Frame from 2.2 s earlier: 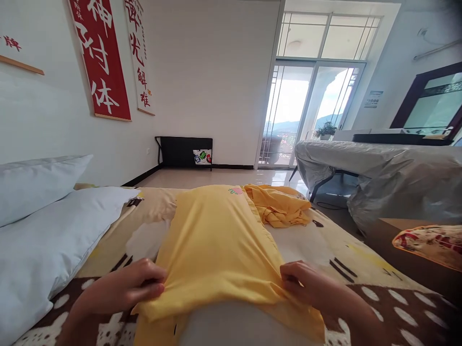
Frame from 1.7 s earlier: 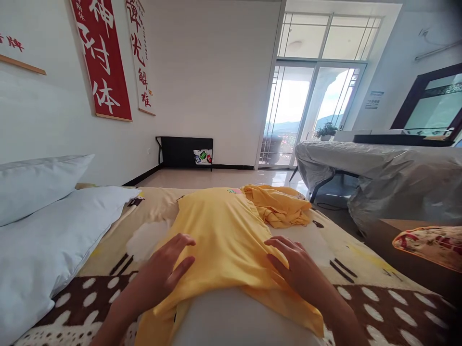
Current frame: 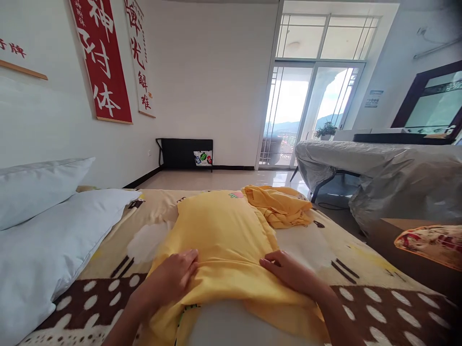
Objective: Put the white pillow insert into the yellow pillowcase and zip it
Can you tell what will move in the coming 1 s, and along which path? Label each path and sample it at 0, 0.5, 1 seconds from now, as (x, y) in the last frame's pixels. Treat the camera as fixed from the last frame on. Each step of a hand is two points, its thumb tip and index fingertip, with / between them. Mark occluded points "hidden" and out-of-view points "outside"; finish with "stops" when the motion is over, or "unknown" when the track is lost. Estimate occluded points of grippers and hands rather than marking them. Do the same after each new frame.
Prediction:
left hand: (198, 262)/(193, 274) outside/(177, 328) (154, 291)/(168, 290)
right hand: (259, 258)/(271, 275) (285, 335)/(278, 324) (297, 284)/(295, 295)

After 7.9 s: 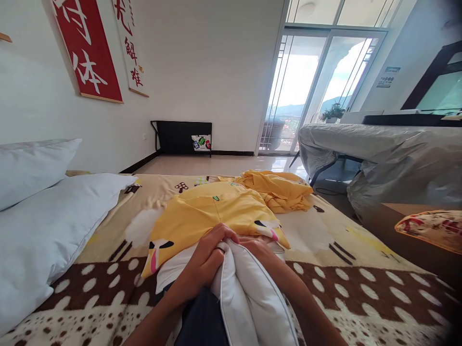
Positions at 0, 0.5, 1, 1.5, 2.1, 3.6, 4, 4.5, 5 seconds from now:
white pillow insert: (235, 288) (227, 287) (226, 268) (217, 271) (222, 275) (231, 301) (233, 296) (229, 307) (231, 308)
left hand: (223, 254)/(238, 247) (221, 258)/(217, 272) (212, 218)/(207, 230) (210, 211)/(213, 216) (185, 221)/(184, 205) unknown

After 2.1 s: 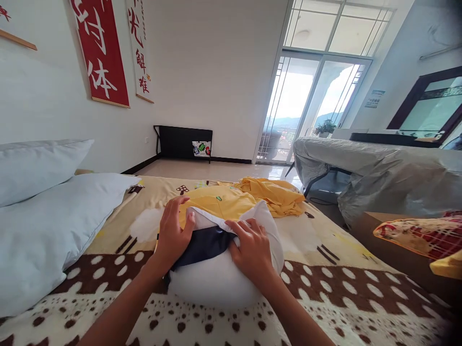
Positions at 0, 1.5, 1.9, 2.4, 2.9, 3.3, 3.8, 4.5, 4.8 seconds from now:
yellow pillowcase: (217, 201) (217, 201) (217, 201) (217, 201) (211, 211) (211, 210) (207, 209) (201, 206) (201, 206)
white pillow insert: (224, 259) (231, 279) (232, 280) (230, 283) (231, 284) (231, 285) (231, 275) (229, 259) (234, 257)
right hand: (235, 239)/(225, 223) (230, 273)/(211, 253) (228, 277)/(207, 256) (227, 280)/(206, 260) (228, 282)/(206, 261) (227, 281)/(206, 260) (232, 260)/(214, 240) (222, 231)/(213, 228) (237, 227)/(229, 224)

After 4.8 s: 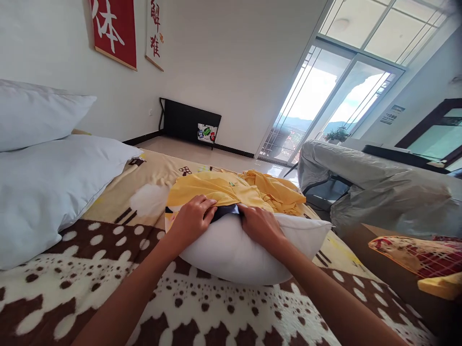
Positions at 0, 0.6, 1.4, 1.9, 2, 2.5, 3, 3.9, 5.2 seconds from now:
yellow pillowcase: (215, 190) (214, 187) (216, 190) (215, 190) (214, 191) (213, 192) (220, 191) (221, 190) (241, 187)
white pillow insert: (242, 247) (250, 244) (248, 247) (249, 250) (248, 250) (260, 257) (261, 243) (265, 248) (290, 244)
left hand: (213, 208)/(217, 204) (209, 208)/(205, 201) (177, 193)/(178, 190) (222, 214)/(216, 204) (221, 214)/(214, 206) (208, 215)/(209, 214) (203, 209)/(203, 211) (201, 217)/(206, 213) (211, 218)/(213, 207)
right hand: (247, 217)/(238, 213) (262, 213)/(254, 203) (260, 218)/(251, 208) (259, 218)/(249, 208) (259, 218)/(251, 207) (220, 255)/(220, 221) (205, 229)/(207, 215) (236, 218)/(236, 200) (236, 231)/(237, 209)

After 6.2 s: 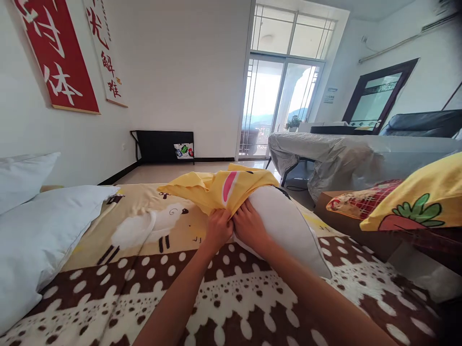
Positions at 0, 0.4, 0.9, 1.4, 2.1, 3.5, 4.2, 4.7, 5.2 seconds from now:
yellow pillowcase: (220, 188) (215, 197) (198, 211) (204, 210) (197, 211) (195, 216) (202, 216) (175, 213) (129, 181)
white pillow insert: (276, 226) (257, 237) (250, 256) (242, 261) (236, 249) (238, 246) (234, 265) (213, 244) (93, 325)
left hand: (225, 218)/(229, 221) (202, 230)/(204, 230) (211, 253)/(211, 253) (200, 214)/(200, 221) (211, 218)/(213, 221) (212, 243)/(214, 246) (206, 243)/(210, 246) (174, 242)/(176, 240) (84, 242)/(80, 235)
right hand: (233, 219)/(229, 207) (249, 244)/(243, 227) (229, 264)/(228, 241) (217, 263)/(214, 233) (205, 239)/(203, 230) (204, 238)/(201, 233) (266, 279)/(253, 254) (238, 236)/(236, 228) outside

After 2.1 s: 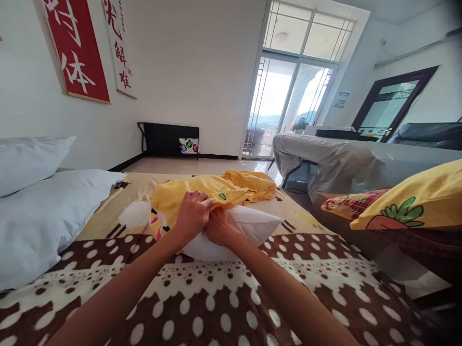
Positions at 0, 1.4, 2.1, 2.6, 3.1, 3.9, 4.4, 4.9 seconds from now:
yellow pillowcase: (199, 195) (196, 201) (203, 201) (179, 196) (142, 163) (168, 186) (173, 178) (151, 181)
white pillow insert: (231, 233) (233, 231) (228, 244) (210, 226) (115, 264) (142, 277) (168, 235) (158, 228)
left hand: (210, 202)/(213, 206) (210, 225)/(212, 228) (205, 224)/(208, 227) (177, 220)/(178, 220) (104, 208)/(99, 204) (155, 220)/(156, 218) (153, 200)/(144, 203) (140, 204)/(138, 202)
right hand: (204, 222)/(202, 214) (203, 221)/(200, 217) (255, 257)/(245, 235) (233, 219)/(233, 214) (103, 305)/(75, 296) (151, 297)/(126, 283) (159, 219)/(175, 219) unknown

